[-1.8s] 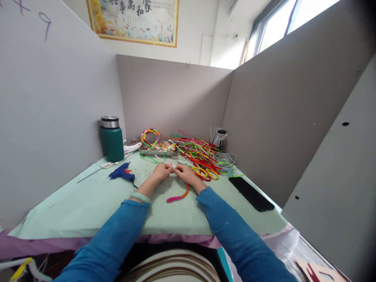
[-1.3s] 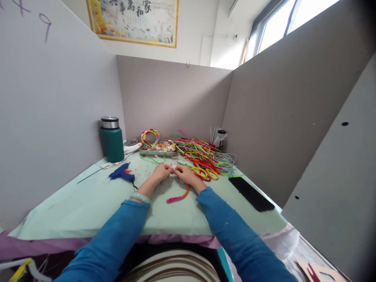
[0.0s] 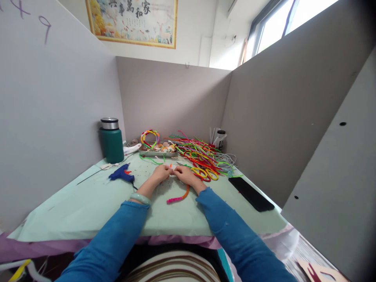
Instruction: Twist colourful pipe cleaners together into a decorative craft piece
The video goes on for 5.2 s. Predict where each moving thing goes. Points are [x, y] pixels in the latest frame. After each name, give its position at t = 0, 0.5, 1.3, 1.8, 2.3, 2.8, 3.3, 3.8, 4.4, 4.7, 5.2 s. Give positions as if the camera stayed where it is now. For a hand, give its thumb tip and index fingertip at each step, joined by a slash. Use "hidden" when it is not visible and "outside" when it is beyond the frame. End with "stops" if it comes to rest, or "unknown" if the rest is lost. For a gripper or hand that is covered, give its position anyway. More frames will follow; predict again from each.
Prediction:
left hand: [171, 171]/[171, 176] [173, 170]/[171, 174] [174, 167]/[174, 168] [173, 170]/[175, 169] [172, 170]/[174, 169] [172, 169]/[173, 170] [172, 169]/[173, 172] stops

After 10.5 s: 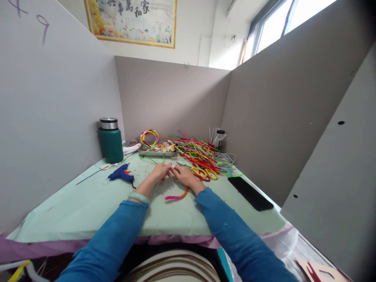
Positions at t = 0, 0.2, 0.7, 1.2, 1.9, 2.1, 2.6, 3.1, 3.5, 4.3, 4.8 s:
left hand: [173, 163]/[174, 172] [173, 165]/[174, 172] [174, 172]/[174, 175] [174, 173]/[173, 177] [177, 170]/[177, 168] stops

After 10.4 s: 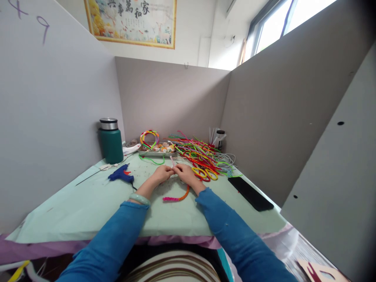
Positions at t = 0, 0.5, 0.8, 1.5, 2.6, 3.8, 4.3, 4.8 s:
left hand: [177, 172]/[172, 177] [174, 172]/[173, 176] [174, 172]/[173, 176] [174, 171]/[173, 177] [174, 173]/[173, 178] [176, 173]/[174, 177] [176, 170]/[176, 171] [174, 171]/[174, 173]

